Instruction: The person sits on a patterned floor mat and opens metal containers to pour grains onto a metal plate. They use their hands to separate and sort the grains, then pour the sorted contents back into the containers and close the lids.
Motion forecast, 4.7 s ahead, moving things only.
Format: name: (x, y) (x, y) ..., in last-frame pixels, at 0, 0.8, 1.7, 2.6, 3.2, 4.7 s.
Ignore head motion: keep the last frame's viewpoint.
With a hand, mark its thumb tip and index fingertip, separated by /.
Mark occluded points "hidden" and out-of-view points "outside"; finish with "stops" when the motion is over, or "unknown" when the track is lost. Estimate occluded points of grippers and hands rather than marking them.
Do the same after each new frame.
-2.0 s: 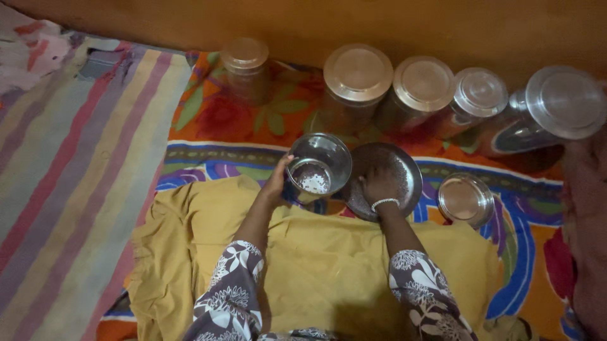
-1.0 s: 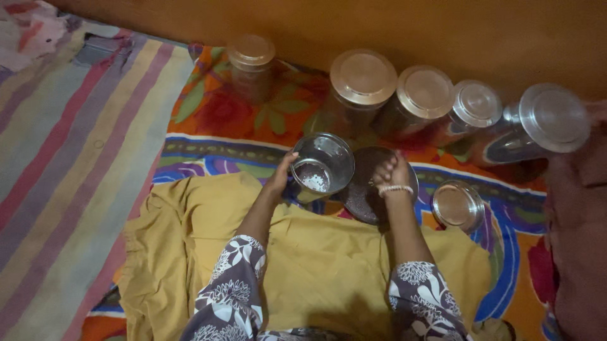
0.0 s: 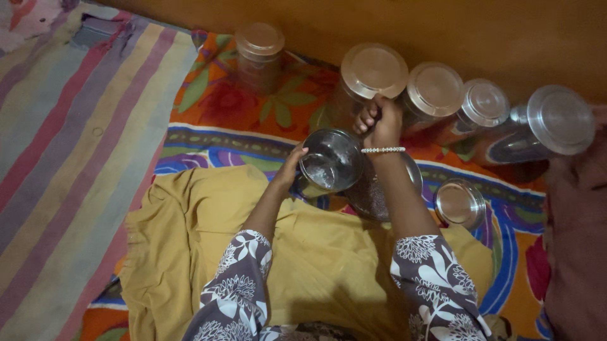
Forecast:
left hand: (305, 149)/(312, 138) (304, 150)/(312, 140) (302, 149)/(306, 147) (302, 148)/(302, 147) (303, 152)/(302, 146) (303, 153)/(309, 141)
right hand: (382, 94)/(377, 112) (327, 152)/(325, 154) (352, 186)/(363, 163) (357, 179)/(362, 185) (399, 146)/(394, 157) (342, 141)/(338, 141)

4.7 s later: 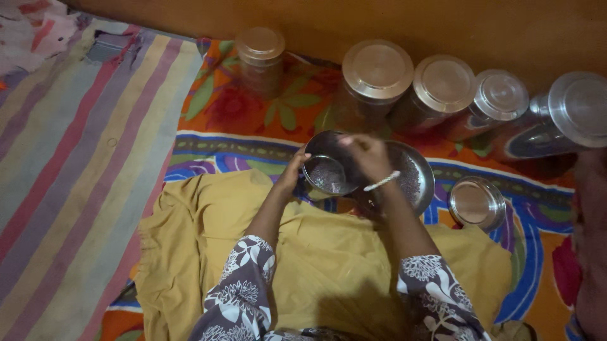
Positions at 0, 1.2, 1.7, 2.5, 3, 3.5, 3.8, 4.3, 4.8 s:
open steel canister: (330, 166) (335, 163) (339, 170) (342, 168) stops
left hand: (307, 156)/(313, 142) (335, 197)/(322, 142) (335, 205)/(332, 159) (339, 203)/(322, 141) stops
right hand: (345, 142)/(343, 141) (360, 189)/(368, 174) (386, 168)/(386, 167) (399, 114)/(392, 124) (365, 132)/(354, 146) (412, 152)/(407, 149) (369, 208)/(398, 174) (368, 188)/(376, 164) (377, 185)/(379, 183)

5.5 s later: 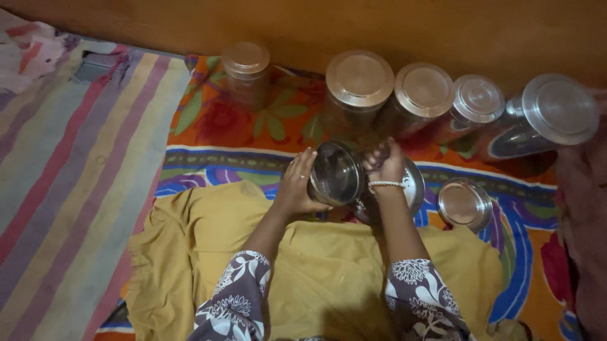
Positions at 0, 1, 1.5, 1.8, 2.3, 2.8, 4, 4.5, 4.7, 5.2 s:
right hand: (392, 138)/(385, 149) (348, 193)/(357, 174) (489, 155)/(489, 124) (582, 132)/(573, 109) (400, 168)/(397, 158) (343, 184)/(346, 174) (375, 172)/(376, 173) (386, 135)/(384, 145) (373, 129)/(370, 137) (370, 125)/(369, 129)

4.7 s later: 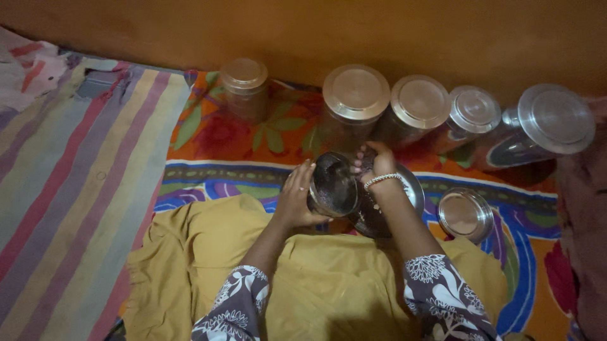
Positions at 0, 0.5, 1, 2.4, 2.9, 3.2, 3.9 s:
right hand: (370, 141)/(367, 149) (367, 138)/(365, 142) (340, 151)/(330, 157) (366, 197)/(373, 184) (346, 194)/(357, 171) (362, 183)/(376, 167) (373, 178)/(374, 179)

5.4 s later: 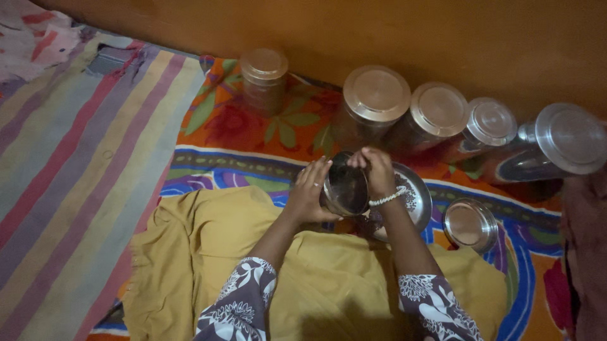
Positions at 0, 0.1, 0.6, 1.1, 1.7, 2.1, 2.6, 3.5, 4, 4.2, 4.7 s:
right hand: (366, 148)/(361, 163) (361, 152)/(346, 170) (391, 185)/(407, 176) (355, 220)/(383, 184) (351, 207)/(356, 184) (355, 205)/(364, 195) (398, 188)/(395, 195) (378, 144)/(373, 147) (385, 193)/(386, 174) (389, 242)/(398, 197) (358, 211)/(384, 179)

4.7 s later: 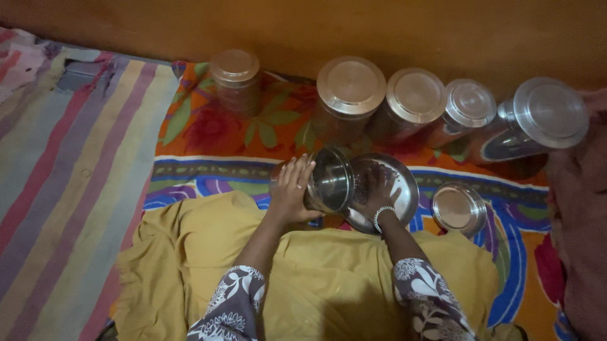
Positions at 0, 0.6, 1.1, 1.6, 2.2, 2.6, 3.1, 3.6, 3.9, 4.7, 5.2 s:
right hand: (347, 204)/(370, 169) (346, 187)/(354, 172) (355, 185)/(358, 183) (401, 169)/(401, 177) (360, 140)/(350, 143) (362, 139)/(328, 152) (382, 210)/(401, 182) (348, 199)/(357, 172) (339, 203)/(346, 171) (350, 185)/(354, 184) (389, 168)/(386, 170)

